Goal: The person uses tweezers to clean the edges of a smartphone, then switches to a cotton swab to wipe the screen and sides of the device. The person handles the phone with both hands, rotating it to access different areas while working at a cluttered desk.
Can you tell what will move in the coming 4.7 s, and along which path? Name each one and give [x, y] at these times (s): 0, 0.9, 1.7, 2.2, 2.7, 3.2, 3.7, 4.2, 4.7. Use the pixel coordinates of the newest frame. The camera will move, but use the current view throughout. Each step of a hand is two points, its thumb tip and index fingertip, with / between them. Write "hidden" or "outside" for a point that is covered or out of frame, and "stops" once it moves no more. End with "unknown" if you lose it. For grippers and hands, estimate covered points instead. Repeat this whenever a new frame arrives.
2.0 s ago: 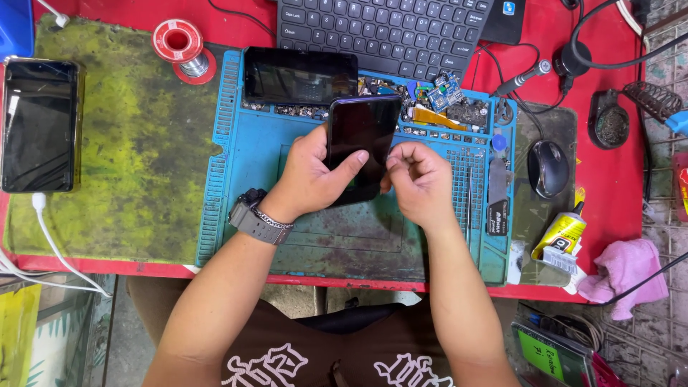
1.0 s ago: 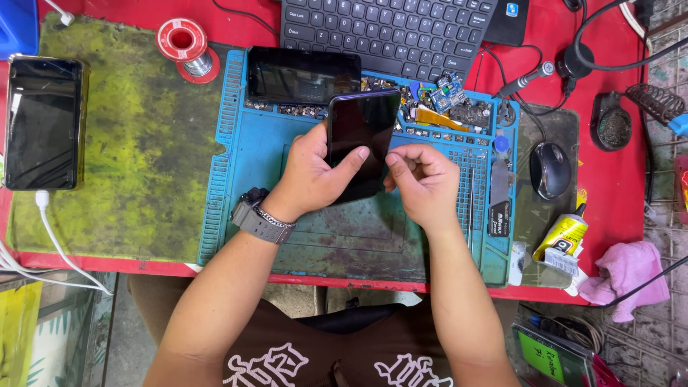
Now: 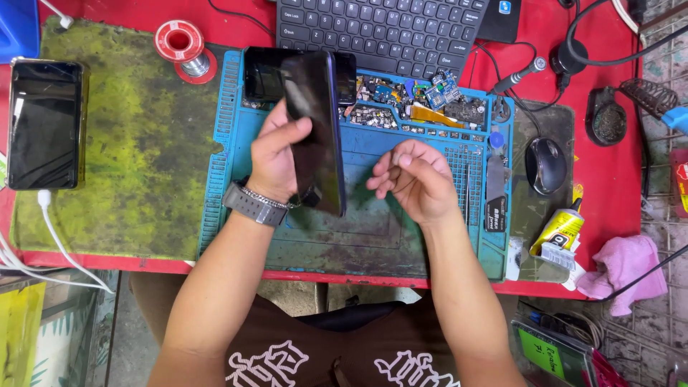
black smartphone with dark blue edges: [315, 133] [350, 146] [348, 151] [349, 151] [352, 139] [350, 135] [357, 142] [364, 165] [377, 186]
left hand: [309, 125]/[317, 95] [351, 141]/[354, 126] [351, 142]/[355, 129] [353, 142]/[357, 125] [355, 136]/[358, 111] [346, 118]/[342, 115] [343, 122]/[344, 131] [342, 129]/[347, 120] [345, 164]/[351, 158]
right hand: [403, 161]/[396, 164] [249, 276]/[246, 283] [226, 275]/[235, 271] [222, 285]/[208, 275] [243, 336]/[233, 341] [393, 156]/[388, 140] [384, 160]/[383, 154] [401, 150]/[398, 148] [434, 137]/[435, 130]

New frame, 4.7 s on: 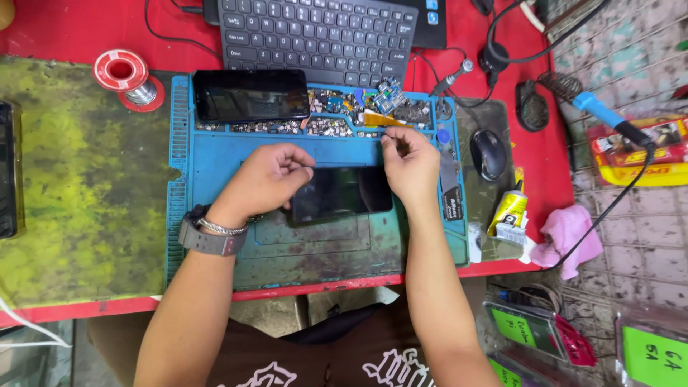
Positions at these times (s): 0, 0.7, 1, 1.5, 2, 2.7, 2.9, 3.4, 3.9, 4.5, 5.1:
cotton swab: hidden hidden [382, 110] [380, 94] [365, 118] [358, 140] [366, 157] [323, 193] [313, 181] [312, 184] [317, 186]
left hand: [307, 175]/[312, 169] [302, 179]/[297, 188] [247, 143]/[249, 147] unknown
right hand: [387, 140]/[387, 134] [380, 113]/[382, 108] [382, 115]/[381, 102] [382, 103]/[378, 99] [376, 111]/[373, 119] [366, 137]/[348, 141] [361, 154]/[348, 154] [328, 184]/[320, 176] [319, 180]/[317, 182] [319, 179]/[319, 185] [316, 190]/[319, 185]

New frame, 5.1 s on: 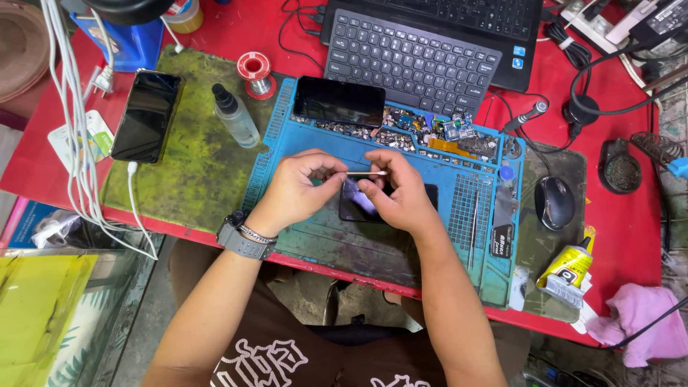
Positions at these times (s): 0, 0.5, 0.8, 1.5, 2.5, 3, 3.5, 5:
cotton swab: [364, 173] [357, 179] [353, 179] [249, 116] [235, 129] [234, 130] [234, 129] [300, 145]
small clear spray bottle with black top: [235, 117] [235, 117] [235, 117] [232, 120] [234, 133] [234, 130] [234, 130] [239, 127]
left hand: [341, 176]/[345, 170] [344, 182]/[347, 177] [309, 161]/[298, 134] [248, 127]/[216, 96] [250, 146]/[223, 98] [253, 149]/[225, 100] [252, 151]/[224, 100] [255, 144]/[226, 104]
right hand: [362, 177]/[366, 174] [359, 177]/[359, 182] [355, 178]/[356, 175] [248, 125]/[247, 121] [231, 135]/[234, 129] [233, 138]/[234, 132] [230, 135]/[231, 129] [302, 152]/[304, 141]

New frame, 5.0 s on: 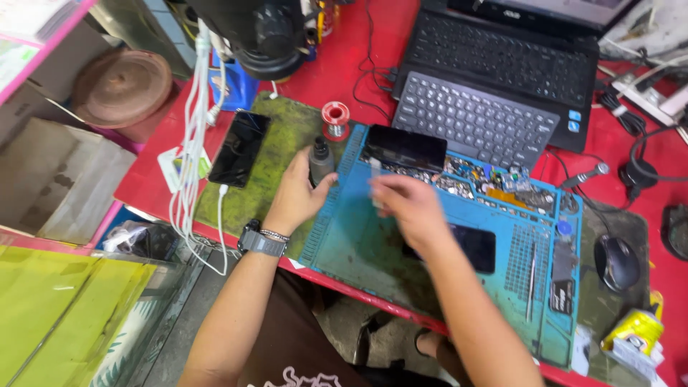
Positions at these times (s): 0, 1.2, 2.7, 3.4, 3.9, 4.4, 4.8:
cotton swab: [375, 184] [484, 219] [509, 223] [497, 204] [495, 204] [471, 224] [461, 228]
left hand: [335, 179]/[316, 144] [419, 217]/[421, 201] [405, 259]/[407, 239] [407, 259]/[410, 236] [407, 260]/[410, 236] [407, 260]/[419, 232] [407, 260]/[420, 232]
right hand: [377, 189]/[378, 180] [485, 221]/[487, 216] [504, 221]/[505, 218] [496, 202]/[492, 203] [494, 202]/[492, 203] [465, 224]/[464, 223] [457, 227]/[457, 227]

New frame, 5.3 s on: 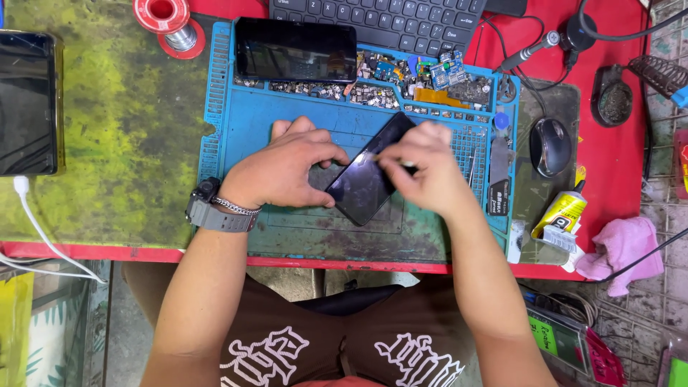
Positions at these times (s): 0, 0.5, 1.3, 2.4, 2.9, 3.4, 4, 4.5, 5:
cotton swab: [389, 160] [396, 157] [402, 150] [385, 159] [387, 161] [376, 169] [354, 193] [358, 185] [347, 197]
right hand: [384, 159]/[384, 159] [397, 153]/[394, 155] [399, 144]/[398, 145] [376, 165]/[377, 167] [374, 164]/[377, 171] [361, 174]/[366, 179] [348, 188]/[355, 191] [344, 191]/[354, 193] [342, 193]/[351, 194]

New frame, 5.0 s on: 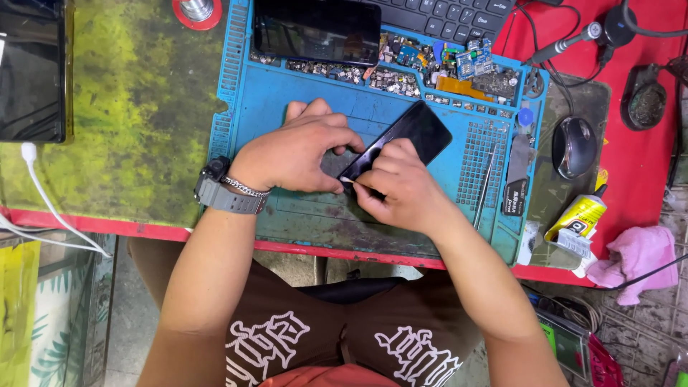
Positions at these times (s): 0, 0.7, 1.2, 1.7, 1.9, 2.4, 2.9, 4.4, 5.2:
cotton swab: [361, 185] [372, 175] [393, 160] [391, 163] [376, 178] [420, 135] hidden [419, 133] [431, 142]
right hand: [356, 180]/[365, 183] [357, 181]/[366, 185] [379, 162]/[384, 167] [376, 162]/[382, 169] [374, 169]/[381, 176] [405, 137]/[409, 145] [400, 146]/[404, 154] [415, 134]/[416, 138] [422, 148]/[422, 145]

